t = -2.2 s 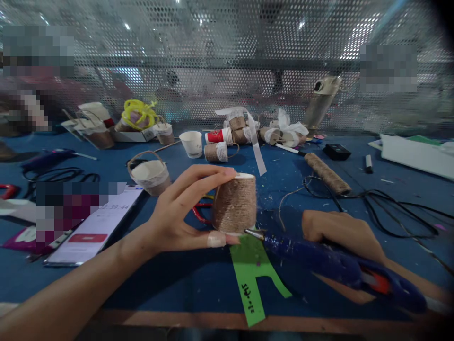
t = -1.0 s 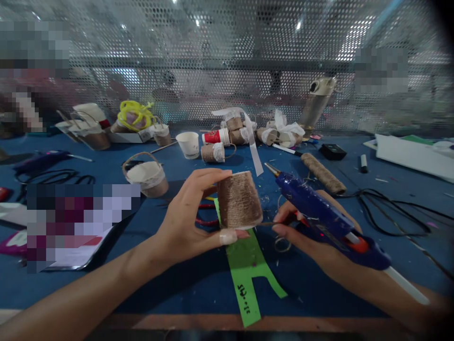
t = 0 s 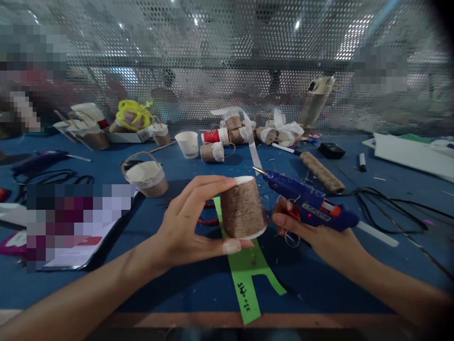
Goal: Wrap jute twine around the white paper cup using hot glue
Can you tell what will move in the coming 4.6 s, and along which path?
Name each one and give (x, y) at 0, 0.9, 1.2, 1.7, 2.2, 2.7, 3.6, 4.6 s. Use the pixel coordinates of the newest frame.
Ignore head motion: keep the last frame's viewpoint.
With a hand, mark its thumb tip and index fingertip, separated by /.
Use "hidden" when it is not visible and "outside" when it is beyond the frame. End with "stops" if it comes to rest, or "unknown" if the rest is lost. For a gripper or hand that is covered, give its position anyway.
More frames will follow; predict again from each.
twine-wrapped paper cup: (243, 208) (253, 221) (256, 213) (254, 218) (238, 202) (231, 204) (245, 209) (216, 184)
blue hot glue gun: (309, 201) (306, 200) (307, 194) (304, 203) (346, 225) (345, 245) (326, 224) (335, 238)
jute twine strand: (289, 237) (284, 252) (284, 248) (279, 255) (273, 229) (280, 197) (276, 235) (257, 227)
left hand: (251, 250)/(242, 185) (254, 269)/(255, 194) (250, 248)/(255, 186) (258, 257)/(263, 193) (232, 245)/(227, 171) (221, 254)/(214, 168) (239, 250)/(240, 178) (226, 226)/(206, 155)
right hand: (273, 216)/(283, 214) (273, 222)/(263, 201) (273, 218)/(271, 193) (267, 225)/(278, 190) (300, 232)/(310, 234) (310, 248)/(334, 245) (284, 234)/(299, 229) (296, 245)/(310, 244)

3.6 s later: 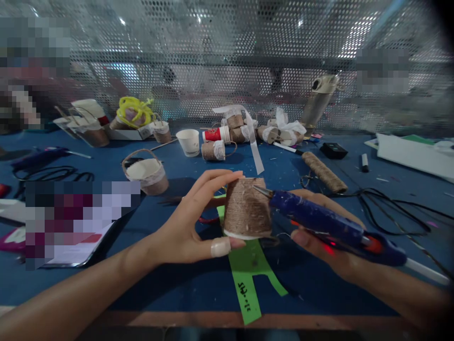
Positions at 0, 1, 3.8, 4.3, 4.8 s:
twine-wrapped paper cup: (247, 208) (219, 182) (230, 203) stops
blue hot glue gun: (330, 225) (339, 239) hidden (328, 268) (328, 268)
jute twine strand: (279, 236) (261, 228) (271, 197) stops
left hand: (241, 250)/(243, 177) (227, 226)/(208, 153) (234, 244)/(233, 174) (238, 247)/(239, 176) (241, 248)/(243, 178)
right hand: (287, 234)/(302, 229) (299, 245)/(313, 245) unknown

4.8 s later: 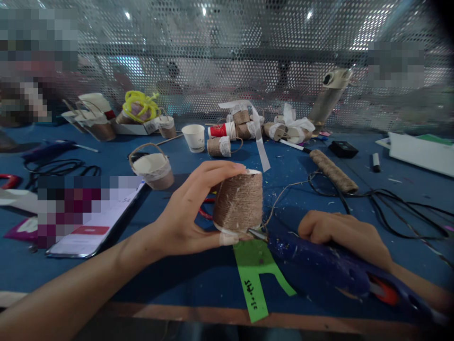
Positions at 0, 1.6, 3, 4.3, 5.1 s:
twine-wrapped paper cup: (239, 203) (239, 204) (234, 192) (252, 198) (253, 202)
blue hot glue gun: (340, 270) (329, 264) (337, 226) (349, 227) (336, 213)
jute twine strand: (280, 195) (280, 195) (280, 195) (282, 221) (284, 226)
left hand: (248, 245)/(253, 173) (240, 229)/(254, 178) (235, 237)/(233, 160) (258, 237)/(245, 170) (260, 247)/(244, 173)
right hand: (307, 238)/(323, 258) (305, 232)/(315, 250) (301, 233)/(316, 238) (289, 227)/(303, 217) (283, 227)/(294, 221)

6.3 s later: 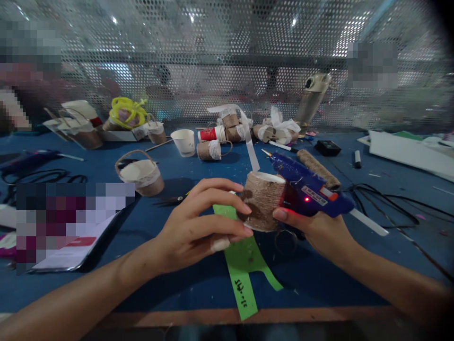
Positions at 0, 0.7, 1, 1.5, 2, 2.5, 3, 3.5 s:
twine-wrapped paper cup: (262, 201) (260, 208) (260, 208) (260, 207) (260, 207) (258, 209) stops
blue hot glue gun: (310, 187) (311, 197) (311, 197) (310, 198) (310, 198) (304, 202) (307, 204) (298, 213)
jute twine strand: (285, 242) (283, 249) (284, 250) (284, 251) (284, 250) (283, 253) hidden hidden
left hand: (241, 239)/(250, 233) (239, 231)/(236, 227) (240, 235)/(237, 229) (233, 226)/(241, 222) (233, 221)/(235, 219) (245, 235)/(232, 215) (224, 201)/(223, 204) (239, 218)/(231, 215)

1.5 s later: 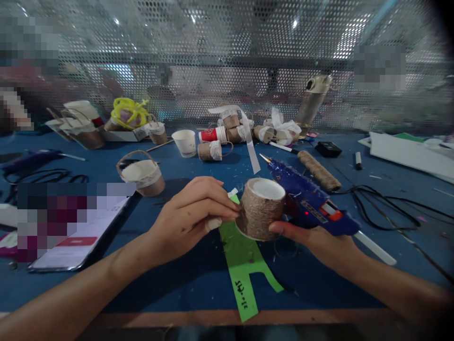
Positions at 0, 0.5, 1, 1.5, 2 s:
blue hot glue gun: (311, 200) (310, 200) (305, 203) (308, 206) (299, 215)
left hand: (234, 227)/(242, 223) (234, 221)/(236, 220) (246, 236)/(232, 216) (225, 201)/(224, 205) (239, 219)/(232, 216)
right hand: (267, 224)/(283, 182) (267, 221)/(286, 180) (264, 230)/(274, 191) (264, 231)/(276, 192) (260, 234)/(274, 191)

